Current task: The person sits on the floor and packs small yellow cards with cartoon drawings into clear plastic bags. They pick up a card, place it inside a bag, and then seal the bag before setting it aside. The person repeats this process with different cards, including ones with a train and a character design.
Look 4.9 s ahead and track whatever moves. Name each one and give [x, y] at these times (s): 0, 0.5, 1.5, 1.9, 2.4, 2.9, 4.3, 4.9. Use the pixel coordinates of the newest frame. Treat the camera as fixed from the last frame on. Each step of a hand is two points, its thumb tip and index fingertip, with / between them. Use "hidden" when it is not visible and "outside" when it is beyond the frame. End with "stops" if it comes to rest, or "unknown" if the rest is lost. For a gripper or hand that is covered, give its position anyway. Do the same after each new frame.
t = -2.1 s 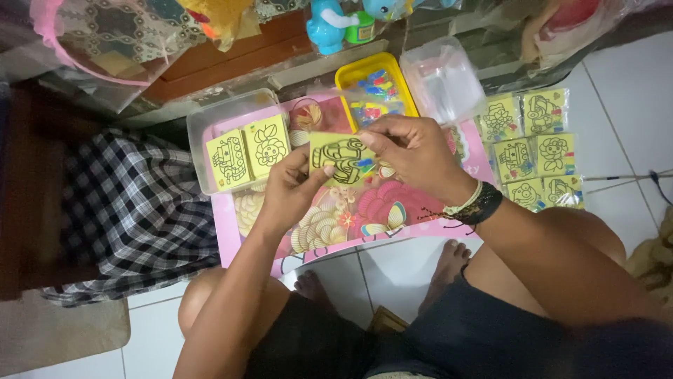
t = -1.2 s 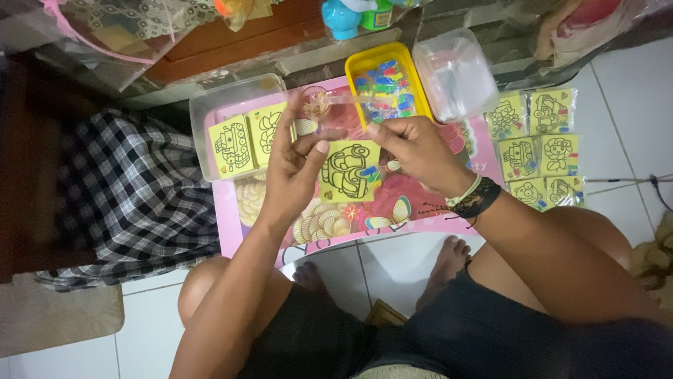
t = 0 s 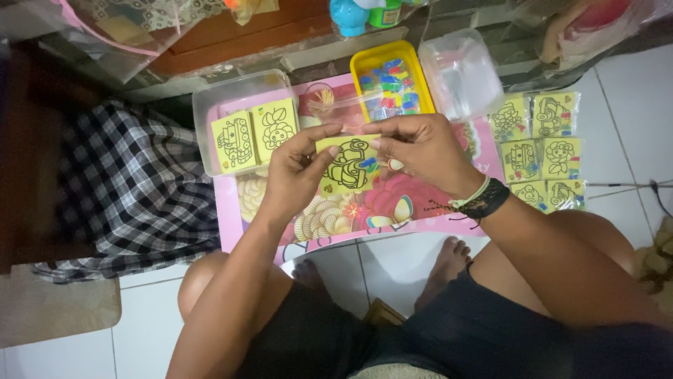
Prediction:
bagged yellow car card: [347, 164] [350, 165] [354, 157] [347, 148] [352, 128] hidden [561, 117] [561, 117]
left hand: [337, 150]/[338, 126] [337, 157]/[342, 142] [333, 151]/[329, 149] [327, 147]/[322, 150] [333, 141]/[327, 142] [373, 137]/[370, 127] [348, 131]/[349, 127] [295, 142]/[294, 134]
right hand: [371, 145]/[363, 126] [375, 147]/[367, 142] [376, 139]/[381, 142] [370, 142]/[372, 142] [382, 130]/[389, 130] unknown

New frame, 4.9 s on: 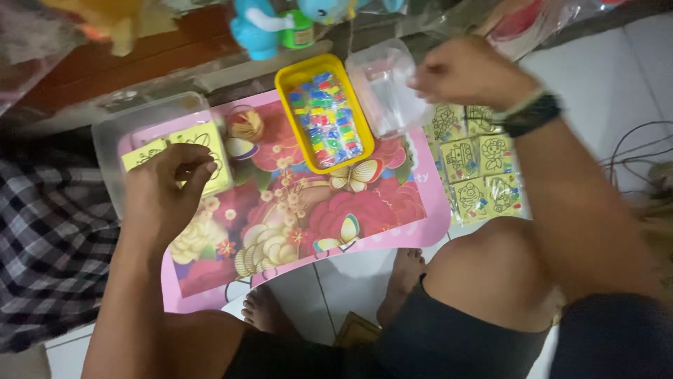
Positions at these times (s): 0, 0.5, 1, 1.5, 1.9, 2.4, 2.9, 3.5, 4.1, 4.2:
clear plastic bag: hidden hidden [381, 85] [364, 70] [396, 41] [376, 102] [359, 109] [286, 199] [280, 209] [281, 205]
left hand: [209, 167]/[207, 158] [187, 202]/[188, 187] [189, 195]/[190, 182] [226, 185]/[222, 171] [235, 194]/[235, 178] [231, 198]/[234, 184] [247, 197]/[226, 164] [284, 209]/[284, 196] [292, 209]/[296, 200] [283, 203]/[283, 197]
right hand: [412, 83]/[430, 92] [382, 97]/[384, 87] [386, 76]/[383, 74] [375, 64]/[390, 74] [440, 21]/[441, 29] [372, 94]/[367, 101] [360, 90]/[348, 102] [283, 150]/[285, 152] [278, 166]/[271, 156] [282, 166]/[274, 139]

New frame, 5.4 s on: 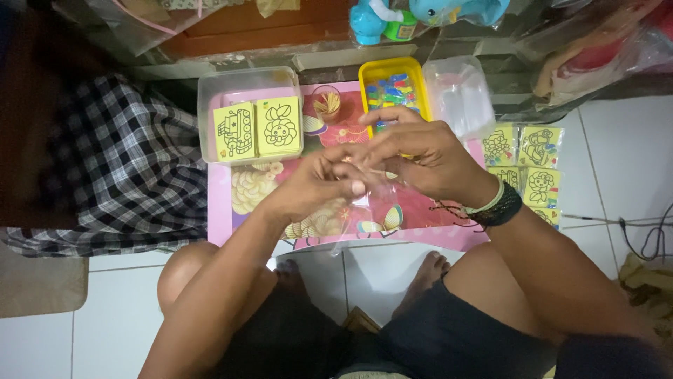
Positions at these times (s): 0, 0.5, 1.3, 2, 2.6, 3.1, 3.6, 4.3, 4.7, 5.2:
yellow flower card: [279, 125] [279, 125] [279, 125] [279, 125] [279, 125] [268, 127] [274, 127] [316, 122] [360, 126] [413, 128]
clear plastic bag: [363, 200] [357, 183] [304, 204] [212, 167] [216, 167] [220, 165] [221, 166] [246, 161] [338, 175] [370, 172]
left hand: [362, 187]/[369, 148] [353, 177]/[343, 105] [296, 184]/[306, 169] [197, 165]/[202, 153] [196, 163]/[198, 151] [195, 163]/[199, 148] [199, 163]/[202, 149] [224, 156]/[227, 144] [322, 161]/[325, 152] [355, 156]/[363, 148]
right hand: [370, 165]/[368, 167] [368, 158]/[366, 155] [310, 184]/[309, 181] [280, 137]/[283, 100] [291, 103]/[286, 98] [285, 113]/[257, 100] [284, 118]/[268, 98] [337, 113]/[324, 65] [381, 117]/[393, 79] [440, 115]/[438, 116]

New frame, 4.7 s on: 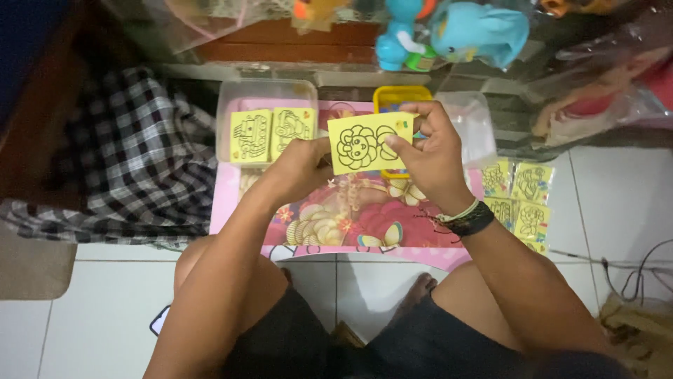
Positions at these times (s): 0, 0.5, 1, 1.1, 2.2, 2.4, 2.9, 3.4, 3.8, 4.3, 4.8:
yellow flower card: [370, 142] [418, 149] [412, 121] [411, 120] [394, 153] [401, 149] [412, 127] [415, 130] [398, 153] [374, 181] [380, 164]
clear plastic bag: [344, 186] [374, 187] [375, 187] [375, 187] [377, 194] [375, 193] [379, 190] [377, 190] [376, 190] [379, 177] [388, 156]
left hand: [329, 172]/[333, 164] [362, 171]/[370, 163] [367, 169]/[377, 158] [369, 171]/[377, 160] [373, 173]/[370, 105] [376, 176]/[376, 113] [374, 180]/[379, 123] [371, 169]/[370, 114] [373, 171]/[377, 116] [370, 173]/[374, 123] [378, 186]/[375, 129]
right hand: [391, 135]/[406, 101] [447, 140]/[445, 140] [427, 144]/[441, 142] [425, 144]/[439, 142] [403, 160]/[404, 146] [412, 152]/[416, 143] [422, 139]/[427, 129] [424, 142]/[429, 133] [407, 160]/[409, 146] [402, 162]/[400, 158] [413, 151]/[411, 143]

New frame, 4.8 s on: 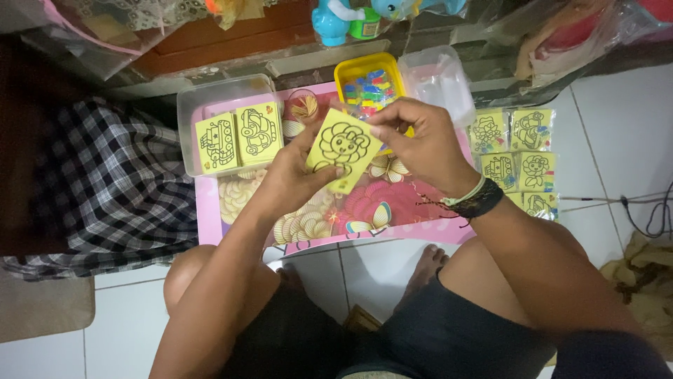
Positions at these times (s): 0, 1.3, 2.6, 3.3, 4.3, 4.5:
yellow flower card: [344, 151] [338, 170] [269, 133] [289, 139] [330, 166] [333, 170]
clear plastic bag: [348, 142] [341, 160] [270, 122] [292, 127] [338, 157] [341, 160]
small multicolored paint packet: hidden hidden [374, 131] [375, 117] [371, 142] [368, 148]
left hand: [345, 174]/[332, 115] [339, 175]/[331, 138] [274, 140]/[261, 115] [285, 150]/[273, 120] [324, 176]/[332, 144] [332, 179]/[337, 147]
right hand: [372, 133]/[367, 125] [366, 150]/[367, 145] [372, 146]/[371, 124] [375, 119]/[371, 117] [365, 140]/[359, 136] [359, 148]/[352, 140]

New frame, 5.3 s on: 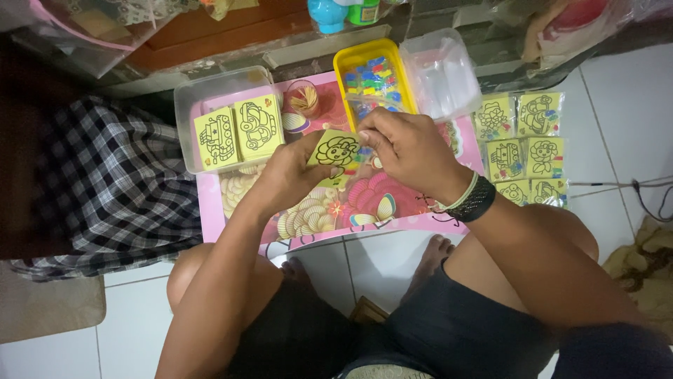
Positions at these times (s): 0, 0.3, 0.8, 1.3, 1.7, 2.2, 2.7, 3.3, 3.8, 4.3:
yellow flower card: [339, 158] [320, 139] [249, 99] [250, 101] [241, 100] [286, 114] [326, 137] [330, 136] [343, 148] [344, 148]
clear plastic bag: [346, 145] [326, 128] [249, 86] [249, 77] [238, 75] [290, 100] [335, 128] [340, 128] [351, 142] [354, 134]
small multicolored paint packet: [361, 157] [343, 141] [269, 97] [268, 101] [260, 96] [307, 114] [346, 145] [351, 144] [357, 149] [363, 154]
wooden toothpick: hidden hidden hidden hidden hidden [336, 138] [357, 135] [394, 112] hidden hidden
left hand: [333, 172]/[336, 139] [318, 165]/[312, 130] [248, 116]/[234, 90] [248, 120]/[238, 98] [242, 117]/[233, 102] [280, 136]/[274, 109] [315, 153]/[314, 123] [311, 151]/[318, 125] [329, 160]/[335, 136] [339, 160]/[337, 152]
right hand: [364, 132]/[362, 136] [372, 117]/[365, 107] [326, 101]/[323, 99] [302, 109]/[312, 87] [306, 86]/[312, 77] [354, 131]/[359, 132] [377, 131]/[379, 134] [405, 111]/[408, 111] [373, 135]/[387, 141] [385, 110]/[381, 85]

